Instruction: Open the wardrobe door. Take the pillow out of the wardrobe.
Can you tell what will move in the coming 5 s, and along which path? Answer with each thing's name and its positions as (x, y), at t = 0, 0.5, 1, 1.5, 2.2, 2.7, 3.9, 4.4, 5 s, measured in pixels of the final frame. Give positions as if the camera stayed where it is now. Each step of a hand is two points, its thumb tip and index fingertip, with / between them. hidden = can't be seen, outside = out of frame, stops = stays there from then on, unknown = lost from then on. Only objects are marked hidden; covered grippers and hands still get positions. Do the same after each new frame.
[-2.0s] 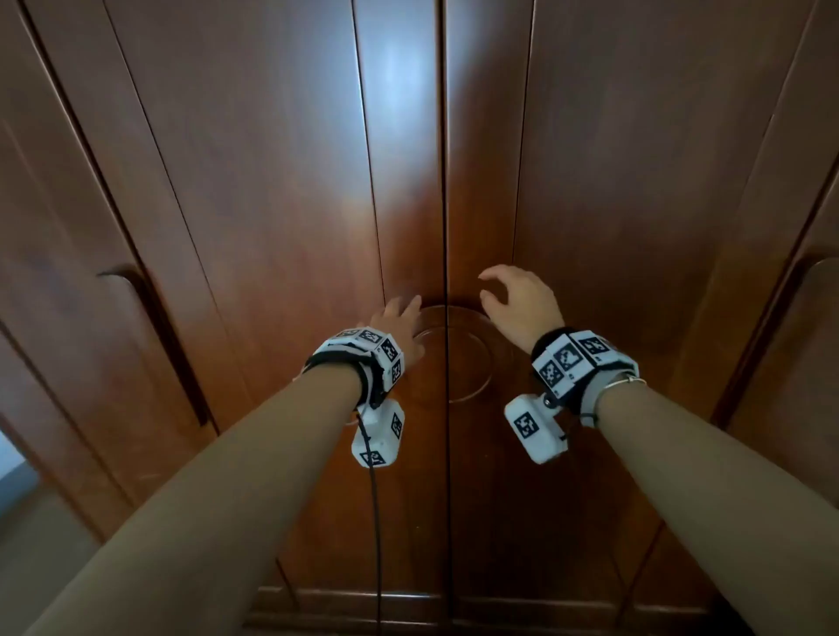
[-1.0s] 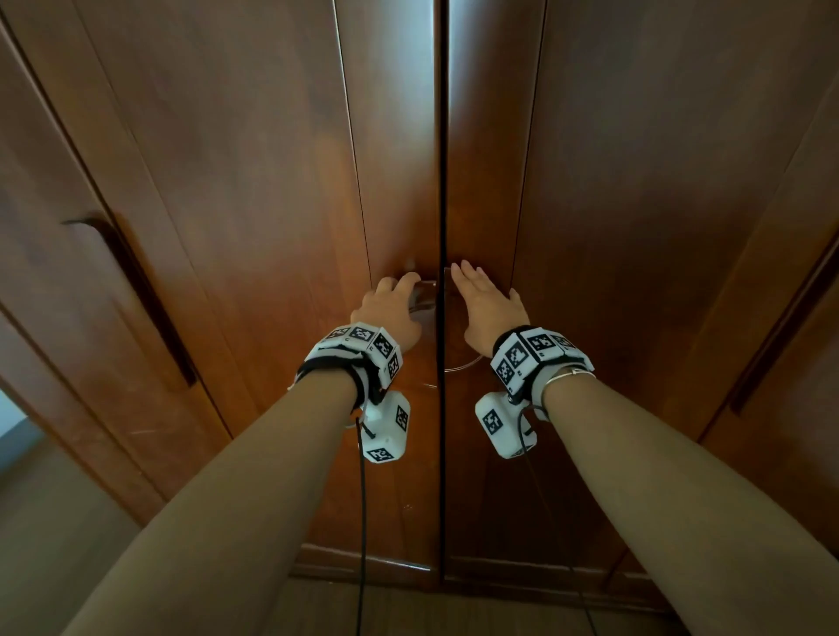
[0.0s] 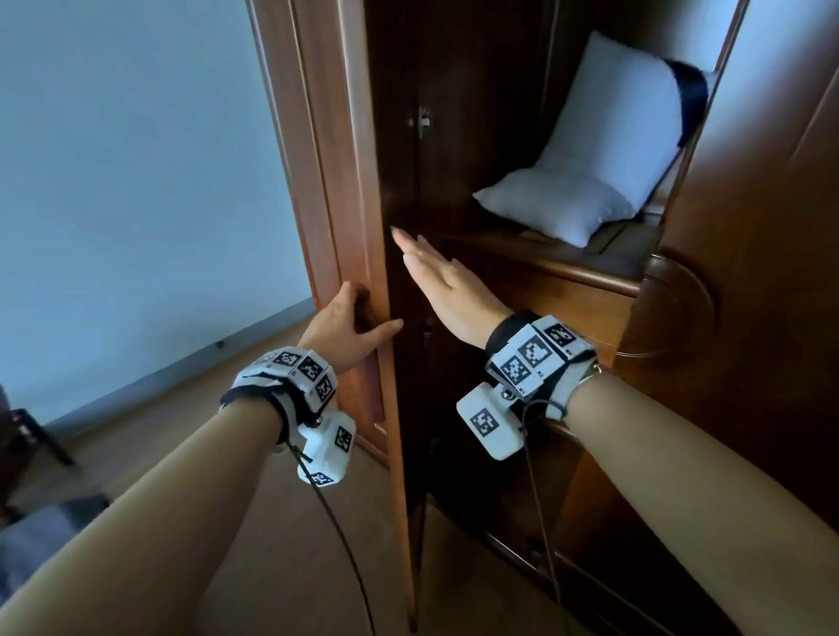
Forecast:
brown wooden wardrobe door: (391, 243) (311, 230) (302, 244) (295, 215) stops
white pillow with navy stripe: (603, 151) (603, 151) (603, 151) (603, 151) (603, 151) (602, 161) (559, 178) (522, 222) (479, 237)
left hand: (401, 321)/(368, 298) (255, 299)/(245, 302) (228, 274)/(200, 261) (316, 245)/(306, 218) (476, 204)/(473, 196) (520, 180)/(504, 174) (493, 173)/(490, 173) (453, 203)/(451, 200) (373, 216)/(369, 212)
right hand: (407, 255)/(392, 228) (253, 257)/(254, 234) (298, 270)/(303, 246) (407, 258)/(404, 230) (555, 212)/(551, 200) (582, 207)/(610, 212) (533, 184)/(542, 175) (524, 201)/(537, 189) (460, 224)/(491, 204)

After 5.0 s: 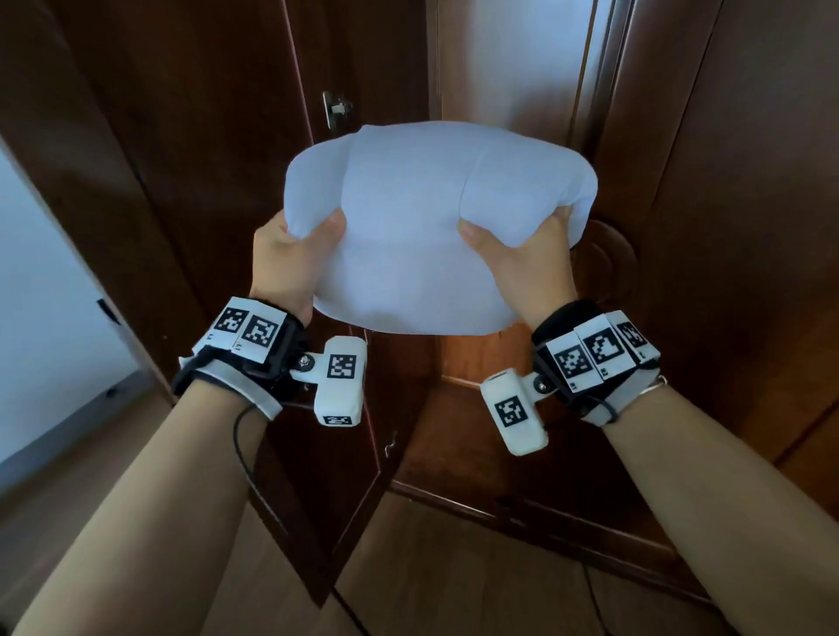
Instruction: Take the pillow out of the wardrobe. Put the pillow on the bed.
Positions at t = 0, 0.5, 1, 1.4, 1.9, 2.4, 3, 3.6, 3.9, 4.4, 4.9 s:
white pillow with navy stripe: (433, 223) (344, 403) (452, 507) (673, 562) outside outside outside hidden hidden hidden hidden
left hand: (347, 214)/(345, 211) (274, 362)/(268, 353) (395, 452)/(392, 449) (596, 479)/(585, 472) outside outside outside unknown
right hand: (458, 211)/(475, 187) (354, 391)/(376, 361) (472, 485)/(493, 472) (704, 552)/(727, 564) outside outside unknown

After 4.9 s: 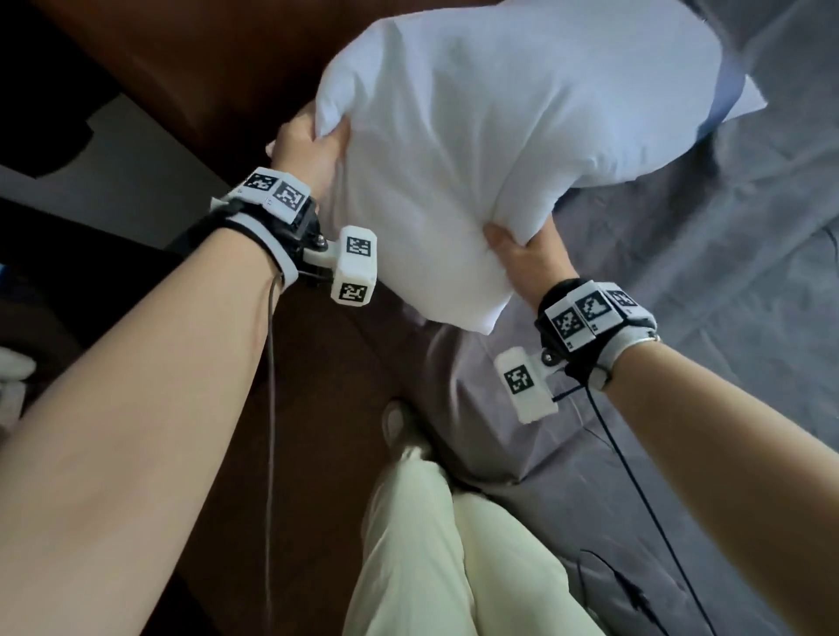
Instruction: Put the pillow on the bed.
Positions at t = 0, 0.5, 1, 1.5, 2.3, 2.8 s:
white pillow with navy stripe: (511, 131) (496, 165) (500, 173) (550, 125) (535, 133) (525, 143)
left hand: (352, 122)/(349, 119) (315, 196)/(255, 203) (360, 217)/(354, 242) (365, 189)/(348, 177) (353, 174)/(353, 201) (385, 202)/(359, 241)
right hand: (489, 223)/(510, 194) (451, 264)/(455, 279) (562, 183)/(550, 208) (626, 159)/(618, 159) (601, 174)/(599, 178) (549, 195)/(546, 214)

